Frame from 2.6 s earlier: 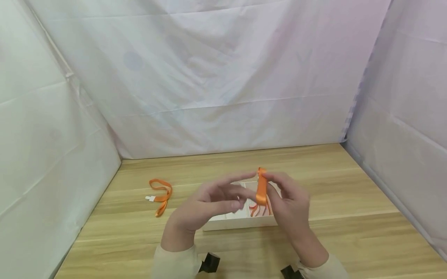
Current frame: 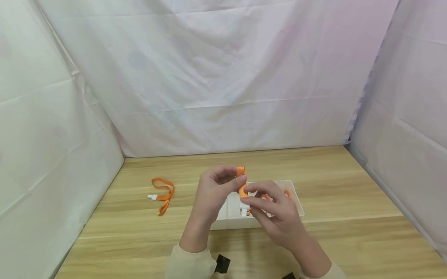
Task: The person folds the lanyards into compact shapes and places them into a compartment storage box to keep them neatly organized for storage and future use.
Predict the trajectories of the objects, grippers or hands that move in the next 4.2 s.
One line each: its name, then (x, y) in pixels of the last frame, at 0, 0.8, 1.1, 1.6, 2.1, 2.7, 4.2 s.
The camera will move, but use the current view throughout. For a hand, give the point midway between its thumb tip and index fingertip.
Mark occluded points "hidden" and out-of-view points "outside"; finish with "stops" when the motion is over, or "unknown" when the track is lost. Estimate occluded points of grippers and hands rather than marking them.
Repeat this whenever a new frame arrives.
orange lanyard with white clip: (242, 188) (249, 185) (251, 183) (256, 191) (255, 191) (250, 183) hidden
left hand: (245, 177) (250, 179) (253, 181) (256, 189) (253, 188) (235, 189) unknown
right hand: (247, 204) (255, 200) (252, 199) (256, 188) (256, 192) (250, 188) unknown

